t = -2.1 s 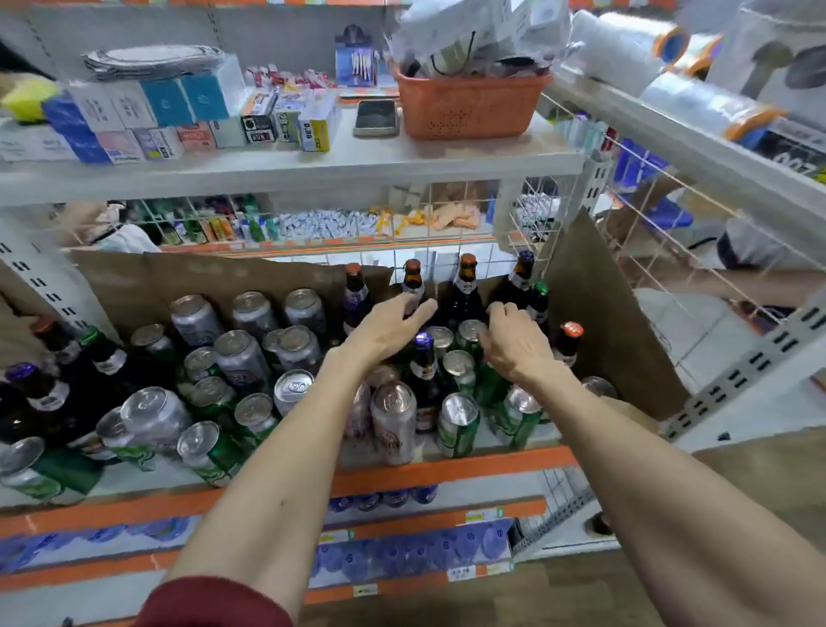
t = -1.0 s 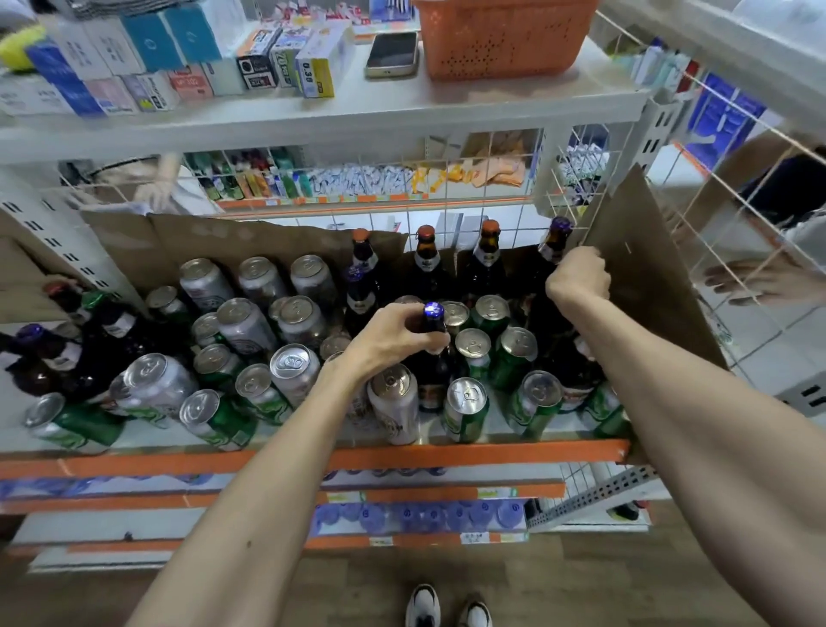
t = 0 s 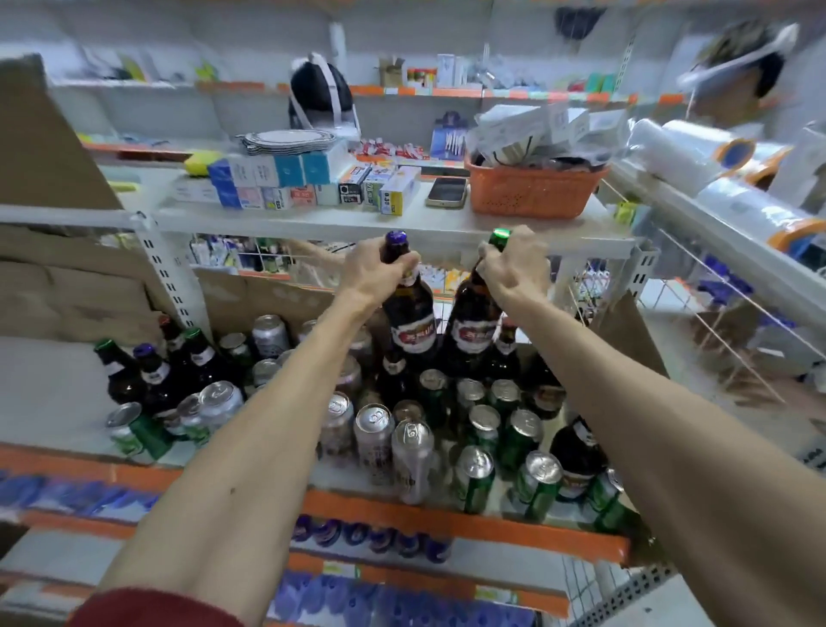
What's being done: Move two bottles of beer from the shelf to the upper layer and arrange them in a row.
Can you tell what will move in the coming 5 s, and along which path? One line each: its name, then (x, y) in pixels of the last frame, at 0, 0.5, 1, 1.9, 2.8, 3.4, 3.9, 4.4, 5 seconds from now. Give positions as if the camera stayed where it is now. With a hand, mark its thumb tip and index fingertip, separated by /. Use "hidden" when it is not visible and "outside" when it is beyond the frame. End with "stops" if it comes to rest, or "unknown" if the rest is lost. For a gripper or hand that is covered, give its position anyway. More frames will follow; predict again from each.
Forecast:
blue-capped dark beer bottle: (409, 308) (256, 322) outside outside outside outside outside outside outside
green-capped dark beer bottle: (474, 310) (345, 305) (3, 368) outside outside outside outside outside outside
left hand: (420, 256)/(408, 262) (242, 253)/(236, 256) outside outside outside outside outside outside outside
right hand: (483, 238)/(499, 247) (326, 229)/(338, 229) outside outside outside outside outside outside outside

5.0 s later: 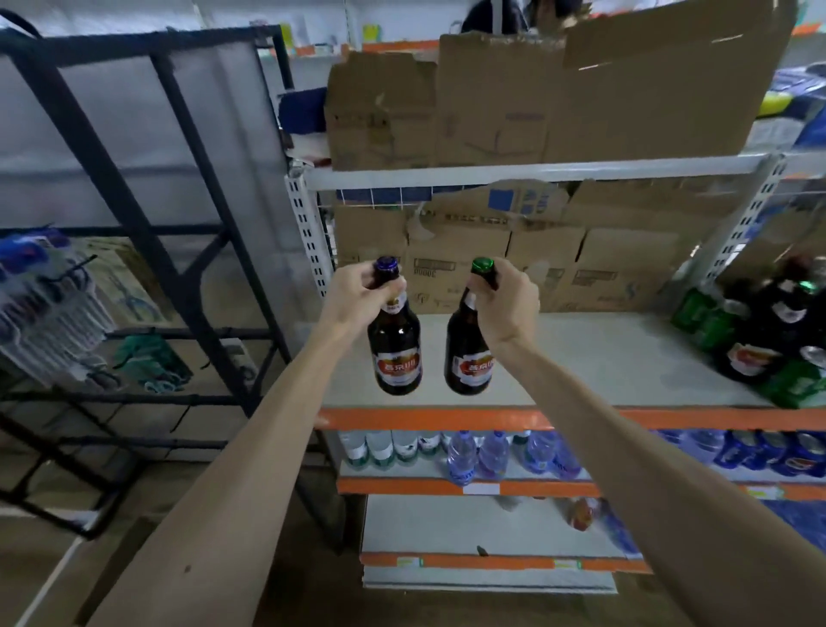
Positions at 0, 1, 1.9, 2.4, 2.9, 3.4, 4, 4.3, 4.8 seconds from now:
blue-capped dark beer bottle: (394, 339) (376, 265) (308, 308) (304, 353) (326, 292) (346, 276) (341, 282) stops
green-capped dark beer bottle: (469, 339) (416, 258) (352, 308) (357, 355) (354, 290) (375, 268) (367, 273) stops
left hand: (404, 284)/(399, 272) (388, 235)/(386, 228) (331, 270)/(331, 258) (325, 305)/(326, 292) (339, 261)/(340, 256) (353, 255)/(354, 248) (347, 264)/(349, 256) (348, 264)/(347, 256) (348, 269)/(345, 262)
right hand: (477, 274)/(476, 272) (423, 229)/(426, 233) (379, 260)/(383, 267) (383, 296)/(385, 297) (377, 259)/(384, 261) (387, 245)/(395, 245) (377, 256)/(384, 251) (372, 261)/(384, 251) (374, 270)/(388, 266)

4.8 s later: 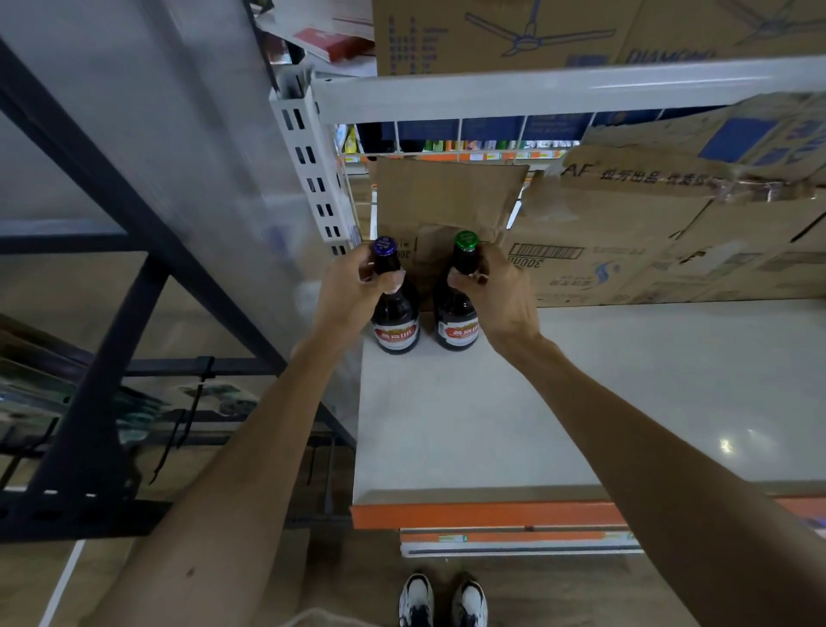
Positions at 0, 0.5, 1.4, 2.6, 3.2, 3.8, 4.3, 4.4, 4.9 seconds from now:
left hand: (403, 274)/(393, 255) (402, 273)/(392, 255) (402, 269)/(395, 254) (589, 309)/(588, 299) outside unknown
right hand: (450, 273)/(470, 260) (453, 274)/(480, 249) (449, 276)/(469, 252) (623, 330)/(635, 318) outside unknown

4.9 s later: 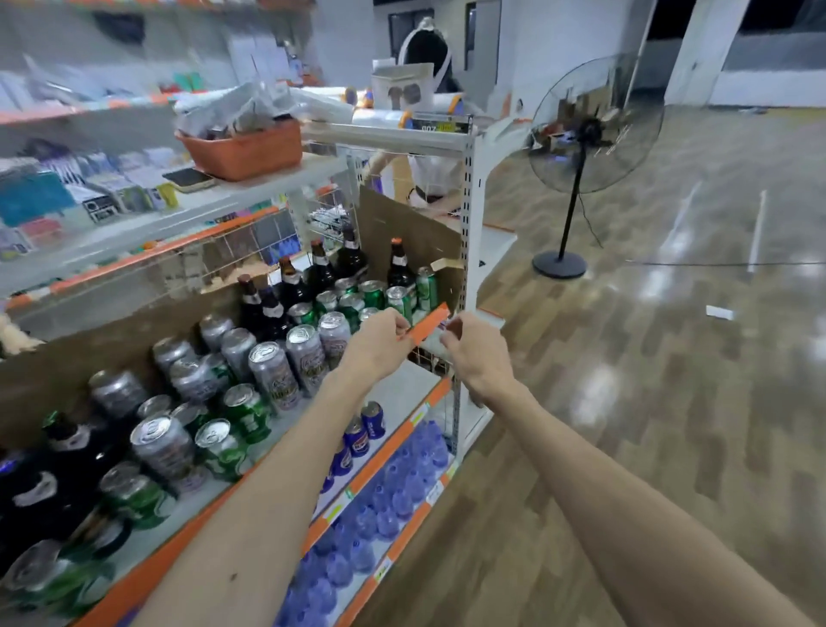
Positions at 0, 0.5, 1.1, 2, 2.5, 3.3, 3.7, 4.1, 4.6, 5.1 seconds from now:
purple-capped dark beer bottle: (350, 256) (350, 256) (350, 256) (358, 255) (353, 218) (162, 310) outside outside hidden hidden
orange-capped dark beer bottle: (400, 269) (400, 269) (400, 269) (393, 269) (388, 237) (260, 267) outside outside hidden hidden
left hand: (411, 336)/(407, 328) (415, 258)/(411, 255) (368, 238)/(360, 239) (358, 238)/(350, 239) (350, 196)/(340, 195) (143, 249)/(126, 265) outside unknown
right hand: (446, 329)/(452, 334) (433, 247)/(435, 249) (392, 238)/(400, 230) (376, 239)/(379, 241) (372, 205)/(378, 211) (211, 214)/(219, 226) outside/(8, 581) outside unknown

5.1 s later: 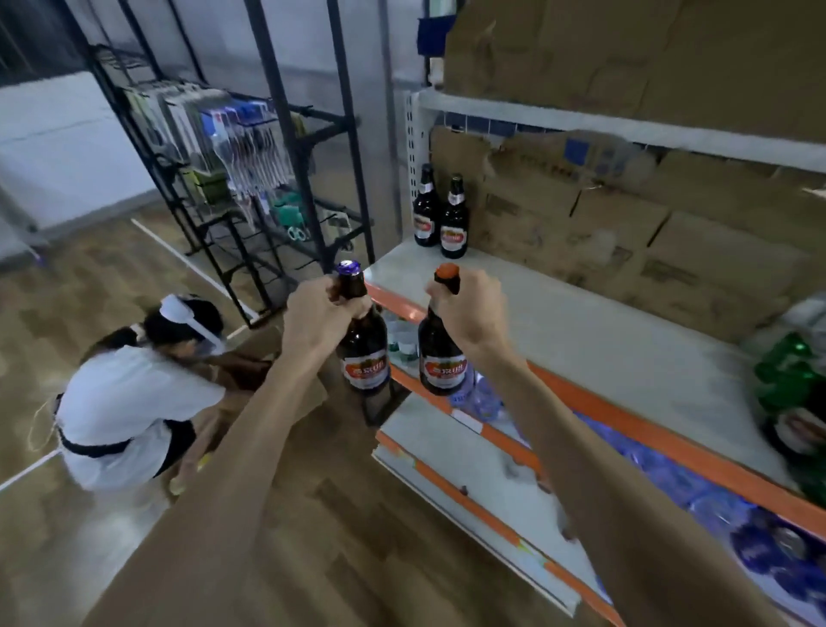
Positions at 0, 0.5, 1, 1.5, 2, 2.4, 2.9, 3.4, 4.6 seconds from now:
purple-capped dark beer bottle: (363, 340) (378, 251) (374, 200) (381, 190) (394, 211) (399, 212) (394, 210) stops
orange-capped dark beer bottle: (441, 340) (428, 262) (423, 216) (405, 195) (421, 217) stops
left hand: (368, 302)/(355, 300) (386, 222)/(384, 217) (389, 182)/(390, 172) (394, 173)/(396, 169) (405, 197)/(406, 194) (408, 199)/(411, 196) (404, 200)/(410, 189) (407, 200)/(412, 190) (410, 192)/(412, 182)
right hand: (435, 282)/(443, 299) (431, 209)/(441, 224) (434, 172)/(440, 183) (421, 159)/(420, 172) (431, 186)/(441, 195) (430, 193)/(435, 200) (423, 205)/(437, 202) stops

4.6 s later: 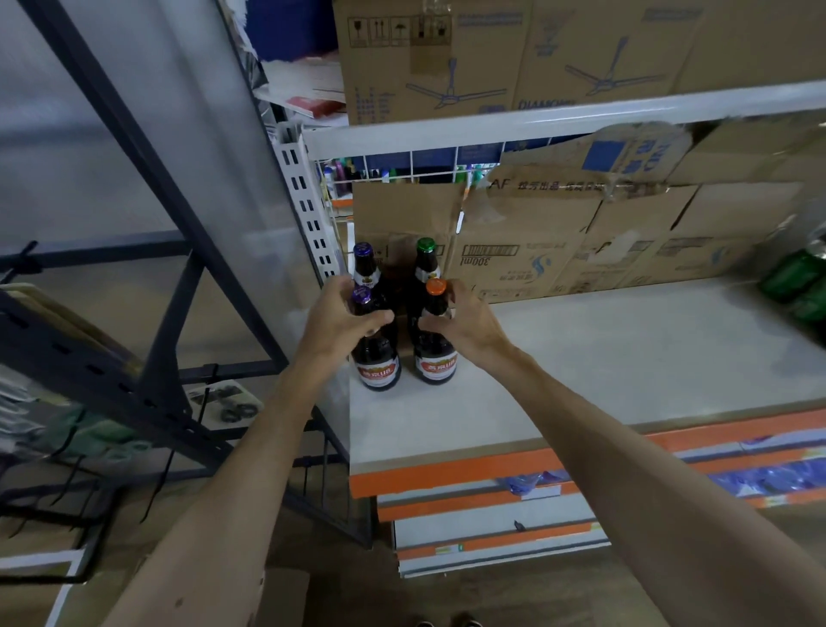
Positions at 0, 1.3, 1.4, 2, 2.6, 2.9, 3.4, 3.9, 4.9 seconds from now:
left hand: (395, 313)/(366, 287) outside outside outside outside outside outside outside outside
right hand: (422, 319)/(435, 290) outside outside outside outside outside outside outside outside

